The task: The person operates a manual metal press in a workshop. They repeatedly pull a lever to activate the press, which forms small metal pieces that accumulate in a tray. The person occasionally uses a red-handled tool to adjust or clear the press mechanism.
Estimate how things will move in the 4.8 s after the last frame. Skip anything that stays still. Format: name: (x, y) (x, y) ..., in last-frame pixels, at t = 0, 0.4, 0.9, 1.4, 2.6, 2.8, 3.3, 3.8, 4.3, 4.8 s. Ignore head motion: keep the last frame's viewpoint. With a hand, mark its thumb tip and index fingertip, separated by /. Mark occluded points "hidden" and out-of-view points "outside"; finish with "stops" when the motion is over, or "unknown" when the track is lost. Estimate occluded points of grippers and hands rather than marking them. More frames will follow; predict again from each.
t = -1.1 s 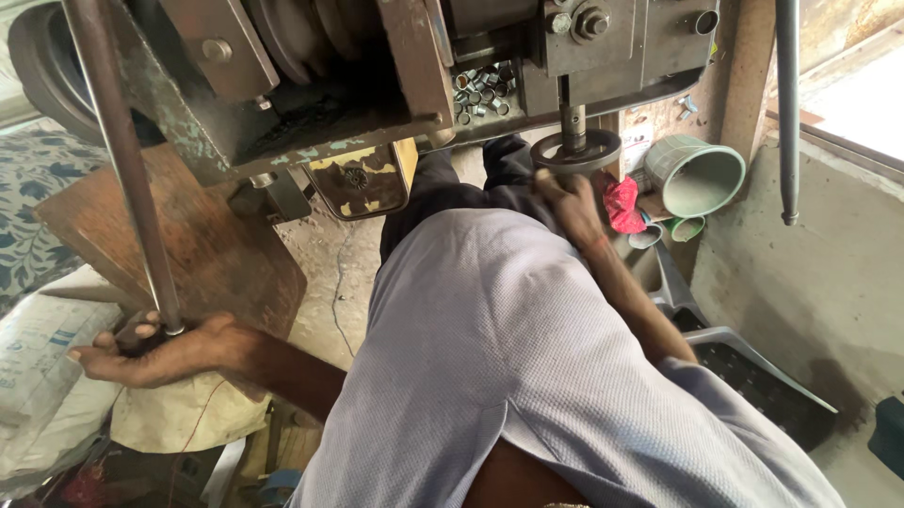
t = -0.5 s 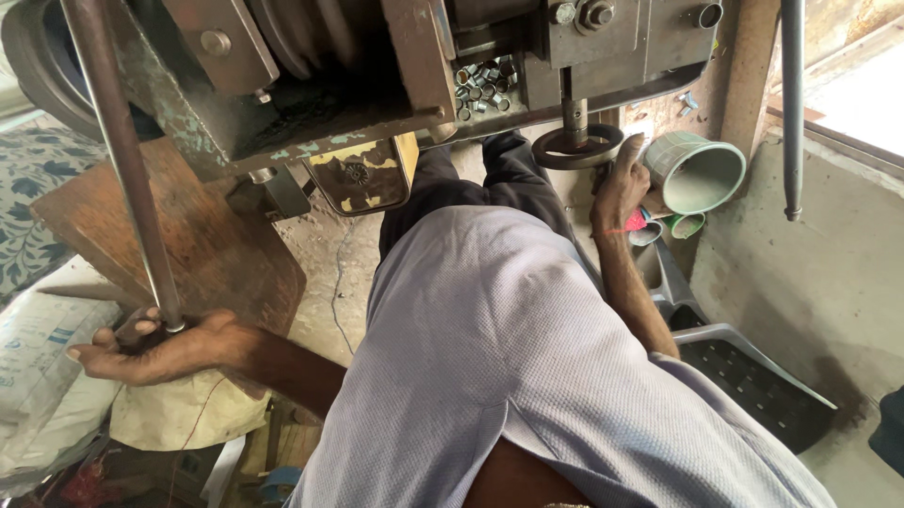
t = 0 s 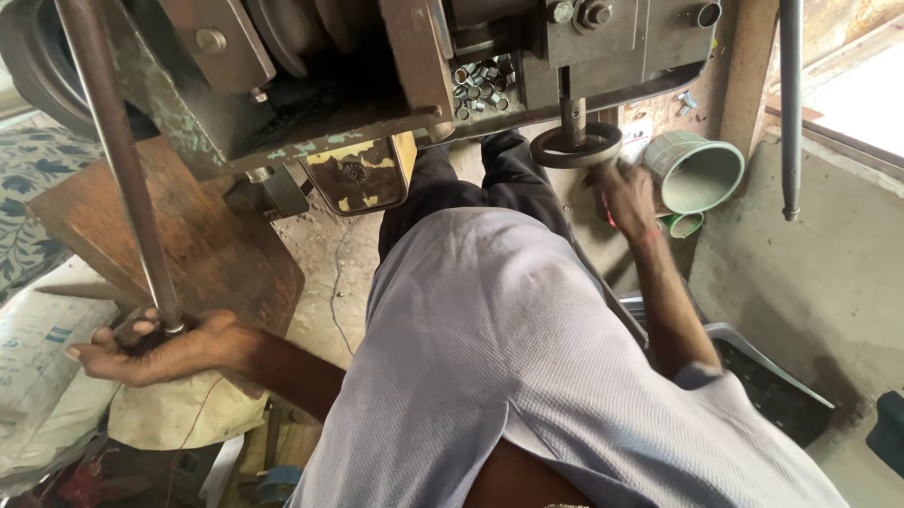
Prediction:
long steel lever: (123, 162) (128, 165) (116, 163) (116, 163) (123, 168) (120, 168) (168, 174) (173, 178) stops
left hand: (82, 362)/(94, 329) (91, 364)/(111, 341) (78, 366)/(92, 336) (80, 368)/(92, 335) (80, 364)/(112, 339) (87, 360)/(81, 334) (196, 310)/(143, 344) (210, 328)/(167, 352) (221, 328)/(174, 349) (212, 319)/(168, 345)
right hand: (598, 169)/(588, 171) (562, 148)/(564, 146) (529, 169)/(530, 163) (636, 137)/(588, 153) (536, 159)/(543, 157) (560, 175)/(553, 173) (527, 180)/(531, 186) (522, 179)/(526, 184) (519, 177)/(524, 185) (568, 158)/(568, 150)

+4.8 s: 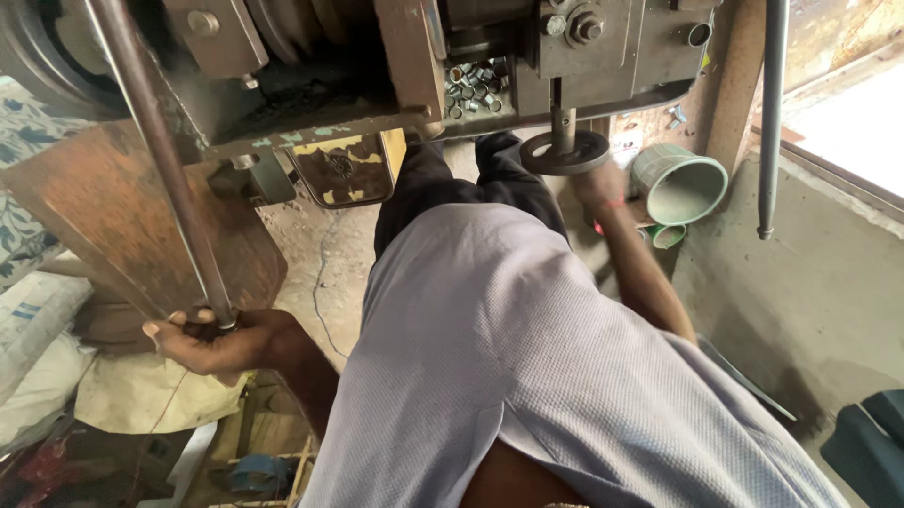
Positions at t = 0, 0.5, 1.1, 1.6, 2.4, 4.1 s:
long steel lever: (165, 162) (171, 148) (90, 181) (41, 143) (31, 78) (178, 189)
dark metal handwheel: (564, 151) (575, 148) (539, 143) stops
left hand: (200, 309)/(153, 334) (190, 305)/(146, 309) (97, 291)/(137, 283) (61, 255)/(107, 261) (113, 288)/(154, 287) (172, 292)/(199, 282)
right hand: (566, 161)/(566, 153) (570, 161)/(565, 150) (577, 85)/(584, 80) (554, 74)/(566, 61) (571, 18)/(577, 20) outside

